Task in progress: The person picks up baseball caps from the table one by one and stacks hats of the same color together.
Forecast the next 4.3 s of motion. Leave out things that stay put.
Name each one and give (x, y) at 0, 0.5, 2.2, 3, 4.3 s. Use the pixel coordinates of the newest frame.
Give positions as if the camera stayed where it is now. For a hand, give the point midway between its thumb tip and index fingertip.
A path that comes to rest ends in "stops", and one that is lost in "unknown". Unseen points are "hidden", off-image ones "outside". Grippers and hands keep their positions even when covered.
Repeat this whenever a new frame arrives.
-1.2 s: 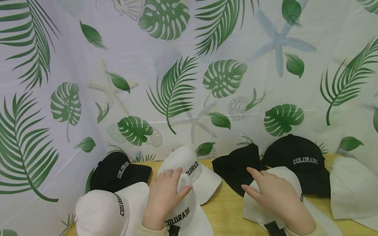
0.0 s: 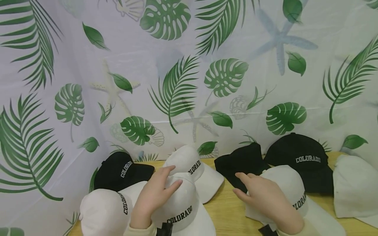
white Colorado baseball cap: (180, 210) (180, 210) (196, 206) hidden (208, 203)
left hand: (185, 168) (165, 175) (191, 177) unknown
right hand: (236, 178) (232, 182) (229, 186) (228, 187) (221, 172)

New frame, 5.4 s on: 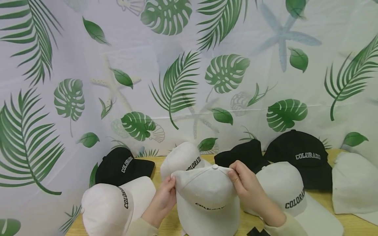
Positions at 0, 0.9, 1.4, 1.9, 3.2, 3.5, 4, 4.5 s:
white Colorado baseball cap: (207, 199) (217, 202) (211, 205) (207, 204) (197, 207) stops
left hand: (185, 170) (199, 178) (187, 168) (186, 173) (179, 183) (179, 181) (177, 173) (173, 155)
right hand: (231, 168) (230, 168) (230, 169) (232, 169) (223, 180) (223, 181) stops

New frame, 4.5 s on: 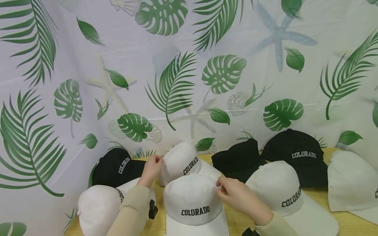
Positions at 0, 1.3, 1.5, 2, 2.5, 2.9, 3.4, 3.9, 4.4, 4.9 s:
white Colorado baseball cap: (185, 161) (188, 157) (182, 154) (168, 141) (179, 155) (190, 181) (198, 202) (197, 206) stops
left hand: (170, 156) (176, 141) (175, 135) (156, 121) (160, 124) (174, 145) (184, 165) (184, 171) (181, 176) (177, 181)
right hand: (219, 184) (217, 188) (217, 188) (218, 189) (223, 178) (230, 167) (230, 167) (227, 170) (223, 172) (221, 173)

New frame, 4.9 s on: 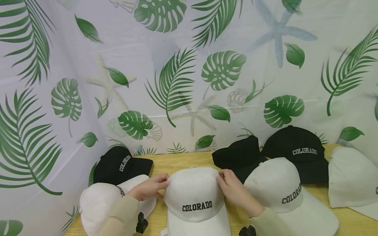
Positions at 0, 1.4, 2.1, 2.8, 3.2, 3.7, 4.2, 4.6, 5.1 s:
left hand: (177, 178) (192, 168) (193, 166) (191, 160) (192, 161) (185, 163) (163, 166) (137, 168) (110, 176)
right hand: (222, 169) (223, 170) (219, 168) (204, 213) stops

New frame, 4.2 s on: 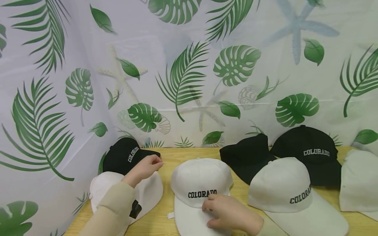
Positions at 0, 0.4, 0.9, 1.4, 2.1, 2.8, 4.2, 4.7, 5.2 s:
white Colorado baseball cap: (121, 197) (121, 197) (121, 197) (121, 197) (130, 197) (140, 188) (162, 170) (175, 176) (191, 183)
left hand: (170, 160) (146, 160) (119, 167) (110, 177) (115, 180) (133, 164) (142, 140) (158, 145) (180, 148)
right hand: (210, 211) (210, 210) (211, 211) (211, 211) (211, 211) (211, 212) (211, 209) (211, 210) (218, 208)

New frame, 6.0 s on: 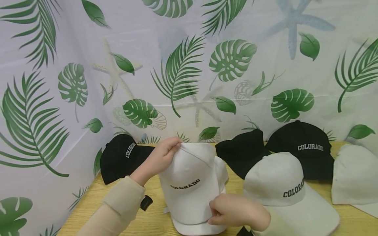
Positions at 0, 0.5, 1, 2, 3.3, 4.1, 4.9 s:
white Colorado baseball cap: (190, 184) (193, 188) (196, 192) stops
left hand: (190, 144) (197, 147) (206, 149) (206, 150) (189, 156) (187, 153) (193, 154)
right hand: (217, 212) (216, 216) (215, 216) (215, 215) (211, 218) (208, 218) (214, 221)

